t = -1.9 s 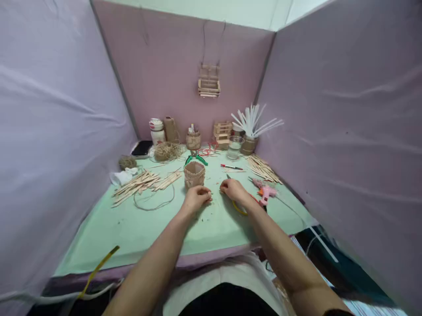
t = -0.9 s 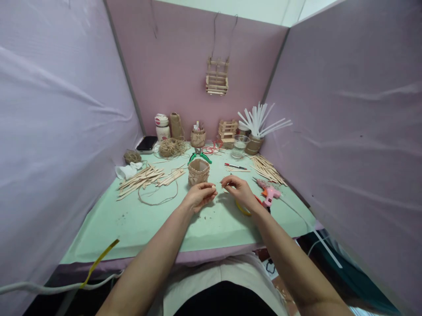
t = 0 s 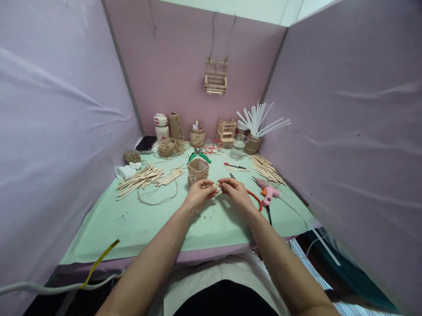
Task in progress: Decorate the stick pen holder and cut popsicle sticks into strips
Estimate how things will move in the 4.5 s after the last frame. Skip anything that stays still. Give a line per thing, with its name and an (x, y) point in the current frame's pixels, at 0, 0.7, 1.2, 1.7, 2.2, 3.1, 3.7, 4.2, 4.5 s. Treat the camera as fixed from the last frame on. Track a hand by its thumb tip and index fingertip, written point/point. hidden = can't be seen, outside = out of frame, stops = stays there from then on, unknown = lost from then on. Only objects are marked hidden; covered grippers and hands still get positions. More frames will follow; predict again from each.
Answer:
pink hot glue gun: (269, 191) (269, 191) (269, 191) (269, 191) (269, 191) (271, 184) (237, 192) stops
small wooden stick decoration: (218, 185) (217, 187) (217, 187) (217, 187) (218, 187) (208, 184) stops
left hand: (219, 186)/(213, 183) (217, 184)/(211, 183) (218, 184)/(211, 183) (217, 186)/(211, 182) (218, 188)/(215, 185) (209, 182)/(206, 182) stops
right hand: (222, 184)/(218, 182) (218, 182)/(218, 185) (217, 182)/(218, 185) (220, 181)/(220, 183) (244, 186)/(243, 187) (264, 184)/(265, 193) (235, 195)/(231, 203) stops

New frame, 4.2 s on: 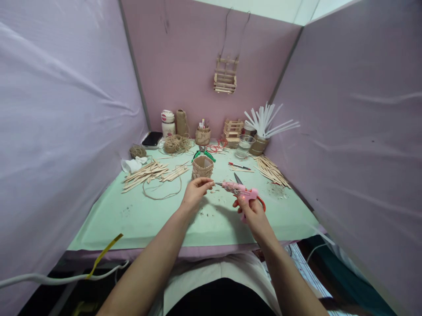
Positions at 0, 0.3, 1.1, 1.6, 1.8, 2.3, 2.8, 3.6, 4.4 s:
pink hot glue gun: (241, 191) (242, 192) (241, 191) (248, 192) (274, 186) (278, 193) stops
small wooden stick decoration: (214, 183) (214, 183) (214, 183) (210, 179) (208, 176) (207, 176) (207, 178) (213, 183) (213, 187)
left hand: (215, 182)/(213, 181) (215, 182)/(213, 182) (215, 182)/(213, 181) (211, 179)/(209, 178) (209, 176)/(205, 176) (208, 176)/(205, 176) (207, 176)/(205, 176) (214, 182)/(212, 182) (215, 186)/(213, 185)
right hand: (239, 195)/(236, 203) (239, 195)/(236, 203) (238, 196)/(236, 204) (246, 193)/(242, 203) (269, 181)/(265, 191) (241, 187)/(239, 189) (209, 187)/(211, 187) (223, 183)/(225, 183) (218, 186)/(219, 184)

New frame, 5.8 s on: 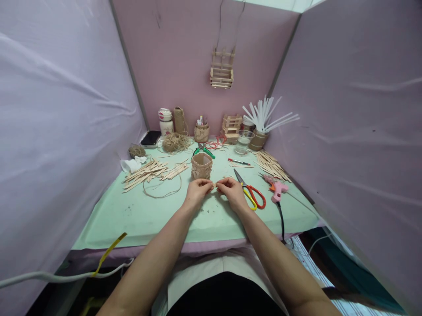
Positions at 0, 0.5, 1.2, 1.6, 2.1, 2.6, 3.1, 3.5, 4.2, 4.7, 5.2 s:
small wooden stick decoration: (215, 185) (215, 185) (216, 184) (216, 184) (218, 184) (218, 183) (218, 183) (216, 182) (222, 175) (216, 162) (205, 166)
left hand: (215, 183)/(213, 183) (216, 184)/(213, 183) (216, 183)/(213, 183) (216, 182)/(215, 184) (219, 184)/(217, 189) (219, 184)/(217, 188) (220, 182)/(217, 186) (218, 182)/(217, 186) (200, 185)/(186, 157) (211, 175)/(202, 157) unknown
right hand: (217, 184)/(218, 184) (217, 185)/(217, 184) (218, 181)/(217, 184) (219, 178)/(219, 185) (218, 179)/(218, 186) (218, 178)/(219, 186) (220, 177)/(218, 184) (216, 179)/(217, 183) (224, 174)/(224, 176) (219, 160)/(217, 163) (212, 162)/(209, 167)

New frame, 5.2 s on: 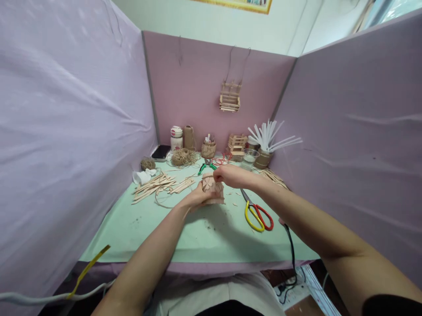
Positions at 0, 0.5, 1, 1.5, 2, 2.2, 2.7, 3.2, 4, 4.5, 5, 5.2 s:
small wooden stick decoration: (215, 182) (214, 182) (214, 184) (214, 184) (217, 182) (218, 183) (217, 185) (218, 187) (219, 189) (223, 186) (218, 188) (218, 188)
right hand: (221, 179)/(218, 184) (219, 181)/(216, 184) (219, 182)/(217, 186) (219, 183)/(216, 186) (222, 179)/(217, 181) (221, 182)/(219, 182) (219, 186)/(217, 188) (220, 187)/(218, 189) (223, 188)/(221, 188) (227, 185)/(224, 185) (223, 189)/(219, 189) (222, 189)/(218, 189)

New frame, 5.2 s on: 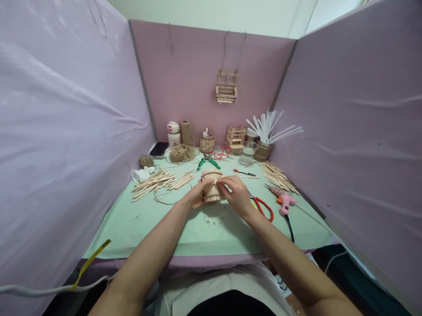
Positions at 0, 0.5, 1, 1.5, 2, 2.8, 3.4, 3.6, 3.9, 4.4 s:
pink hot glue gun: (285, 199) (285, 199) (285, 199) (285, 199) (285, 199) (285, 199) (285, 199) (285, 199) (285, 199) (292, 191)
small wooden stick decoration: (216, 183) (215, 184) (231, 186) (242, 187) (267, 190) (226, 185) (223, 196) (223, 196) (217, 205) (215, 204)
left hand: (214, 179)/(216, 178) (217, 181)/(215, 176) (215, 180)/(218, 176) (216, 180)/(214, 174) (217, 179)/(212, 173) (212, 189)/(203, 164) (220, 196)/(219, 197) (216, 194)/(216, 197) (213, 200)/(214, 202) (210, 201)/(213, 202)
right hand: (220, 183)/(215, 183) (218, 186)/(213, 185) (234, 188)/(230, 186) (249, 187)/(247, 187) (266, 190)/(267, 194) (231, 186)/(229, 189) (225, 197)/(225, 202) (240, 193)/(240, 192) (280, 198)/(287, 208) (287, 196)/(290, 202)

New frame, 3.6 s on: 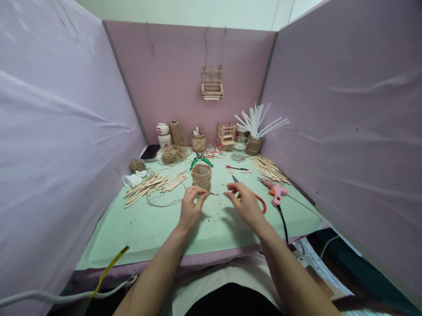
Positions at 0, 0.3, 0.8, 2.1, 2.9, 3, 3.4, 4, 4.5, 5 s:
pink hot glue gun: (277, 190) (276, 190) (280, 183) (250, 205) (249, 205) (250, 205) (251, 206) (275, 182) (276, 191) (276, 191)
small wooden stick decoration: (214, 194) (208, 203) (206, 202) (218, 211) (219, 213) (220, 212) (221, 214) (210, 192) (216, 194) (215, 195)
left hand: (207, 193)/(207, 195) (204, 199)/(205, 201) (201, 199)/(204, 200) (210, 212)/(217, 210) (210, 213)/(218, 212) (211, 213)/(218, 212) (213, 214)/(218, 213) (207, 194)/(208, 195) (214, 196)/(213, 196) (211, 197)/(212, 198)
right hand: (231, 189)/(231, 188) (271, 190)/(278, 199) (276, 188)/(279, 193) (253, 210)/(258, 224) (254, 211)/(258, 224) (254, 212)/(259, 224) (256, 211)/(259, 220) (272, 182)/(269, 193) (254, 187)/(253, 188) (219, 193)/(219, 198)

